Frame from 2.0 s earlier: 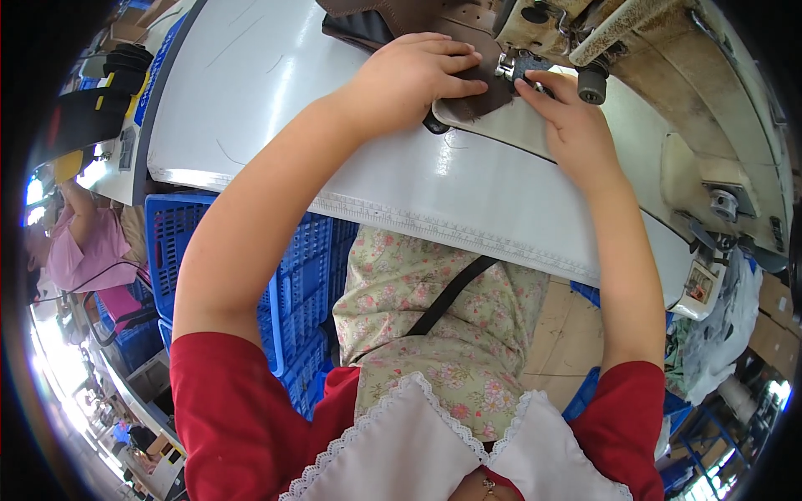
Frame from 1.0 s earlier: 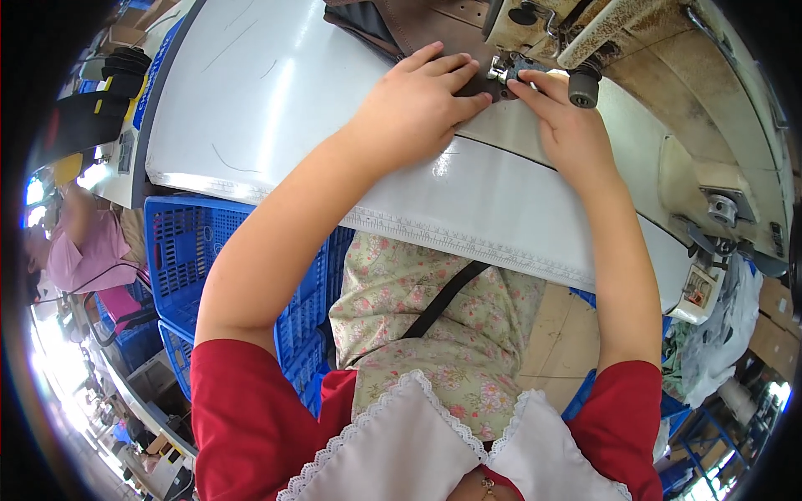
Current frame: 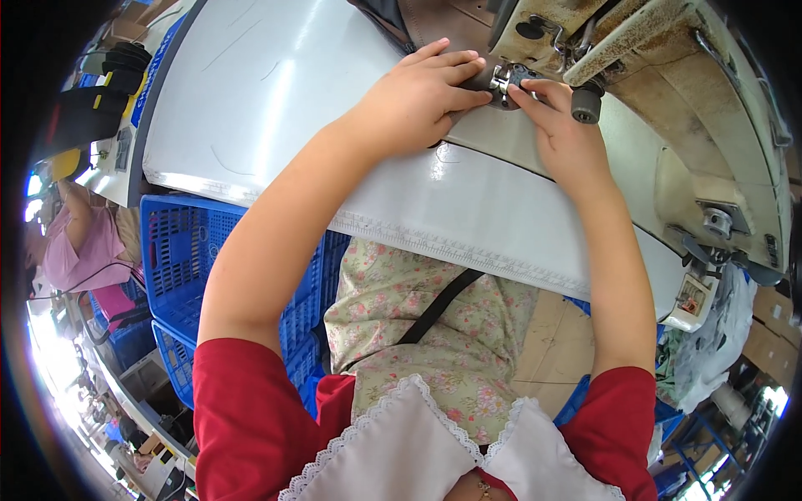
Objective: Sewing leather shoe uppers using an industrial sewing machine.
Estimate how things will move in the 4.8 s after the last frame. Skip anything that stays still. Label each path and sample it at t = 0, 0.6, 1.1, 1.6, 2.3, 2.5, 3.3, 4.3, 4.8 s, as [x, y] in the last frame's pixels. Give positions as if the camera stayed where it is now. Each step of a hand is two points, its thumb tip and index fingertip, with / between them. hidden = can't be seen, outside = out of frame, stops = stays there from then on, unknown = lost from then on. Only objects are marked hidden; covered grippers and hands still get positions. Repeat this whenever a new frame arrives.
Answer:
brown leather shoe upper with black lining: [439, 25] [447, 24] [444, 22] [438, 18] [435, 10] [433, 11] outside [372, 36] [374, 30]
orange-handled thread snips: [689, 299] [689, 299] [689, 299] [689, 299] [689, 299] [689, 299] [689, 299] [686, 300] [565, 318]
left hand: [444, 104]/[487, 93] [453, 102]/[486, 88] [452, 101]/[487, 86] [459, 102]/[488, 89] [456, 104]/[487, 91] [455, 106]/[485, 92] [429, 62]/[464, 53] [417, 95]/[440, 59] [429, 104]/[448, 62]
right hand: [541, 117]/[512, 94] [541, 117]/[515, 90] [541, 119]/[516, 91] [543, 119]/[517, 90] [533, 114]/[517, 93] [533, 116]/[517, 93] [768, 275]/[759, 252] [676, 302]/[684, 292] [548, 262]/[553, 235]

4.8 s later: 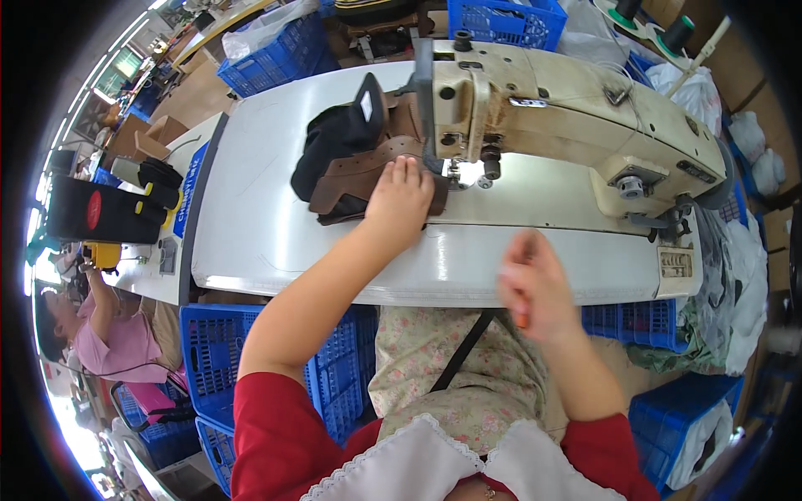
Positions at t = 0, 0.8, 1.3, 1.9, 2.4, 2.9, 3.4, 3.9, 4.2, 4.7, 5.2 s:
brown leather shoe upper with black lining: [363, 157] [337, 158] [305, 184] [305, 186] [304, 188] [303, 187] [302, 187] [262, 163] [261, 164] [235, 195] [187, 383]
orange-handled thread snips: [523, 294] [463, 214] [382, 209] [374, 204] [379, 175] [370, 173] [383, 163] [332, 159] [311, 151] [376, 161] [296, 332]
left hand: [413, 203]/[418, 169] [384, 204]/[389, 171] [334, 241]/[341, 203] unknown
right hand: [508, 273]/[508, 256] [463, 218]/[456, 185] [400, 219]/[387, 194] [396, 214]/[382, 197] [378, 187]/[388, 168] [364, 185]/[375, 171] [374, 176]/[383, 163] [340, 172]/[341, 153] [316, 166]/[322, 160] [373, 176]/[375, 165] [308, 340]/[306, 332]

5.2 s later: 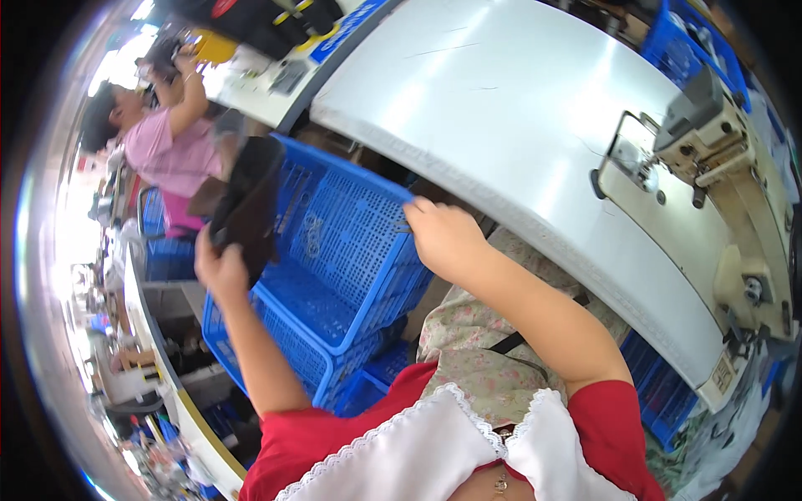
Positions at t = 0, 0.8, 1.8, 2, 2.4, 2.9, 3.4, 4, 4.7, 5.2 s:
brown leather shoe upper with black lining: [244, 207] [343, 256] [343, 256] [343, 256] [343, 256] [343, 256] hidden hidden hidden hidden
brown leather shoe upper with black lining: hidden [443, 444] [494, 398] [498, 393] [425, 404] outside [621, 399] [565, 347] [587, 278] [571, 328]
orange-handled thread snips: [411, 215] [525, 150] hidden hidden hidden hidden [717, 371] [721, 379] stops
left hand: [230, 249]/[216, 216] [328, 396]/[319, 389] [480, 385]/[480, 387] [475, 388]/[477, 389] [414, 408]/[419, 407] [263, 441]/[265, 432] [428, 268]/[422, 278] [645, 358]/[648, 339] [555, 284]/[553, 198] [538, 350]/[620, 243]
right hand: [417, 230]/[416, 222] [541, 135]/[501, 121] [572, 33]/[550, 24] [577, 28]/[553, 17] [507, 134]/[482, 119] [643, 371]/[646, 358] [704, 365]/[726, 359] [616, 327]/[613, 302] [626, 337]/[639, 276] [685, 366]/[682, 341]

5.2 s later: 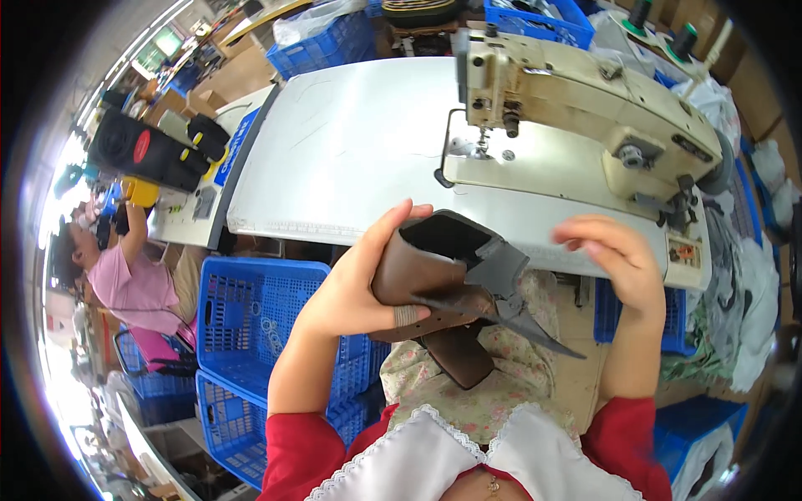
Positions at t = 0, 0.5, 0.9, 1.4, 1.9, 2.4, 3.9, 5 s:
brown leather shoe upper with black lining: [451, 288] [493, 355] [448, 301] [465, 232] [448, 217] [451, 221] [456, 215] [475, 228]
left hand: [423, 314]/[410, 198] [467, 344]/[512, 297] [430, 293]/[439, 195] [464, 183]/[458, 153] [460, 172]/[446, 155] [451, 185]/[443, 148] [409, 179]/[442, 180] [453, 180]/[458, 173]
right hand: [586, 255]/[561, 237] [465, 317]/[445, 311] [510, 277]/[485, 269] [519, 208]/[500, 184] [481, 210]/[478, 188] [467, 223]/[471, 193] [493, 216]/[492, 190] [522, 203]/[501, 182]

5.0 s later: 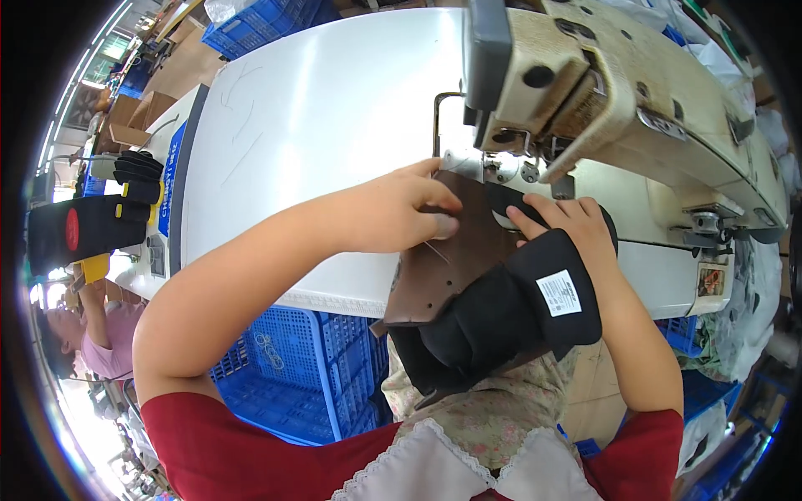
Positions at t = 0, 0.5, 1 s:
left hand: [450, 232]/[453, 205] [463, 235]/[448, 173] [469, 230]/[427, 191]
right hand: [542, 239]/[515, 210] [484, 327]/[506, 233] [447, 314]/[484, 226]

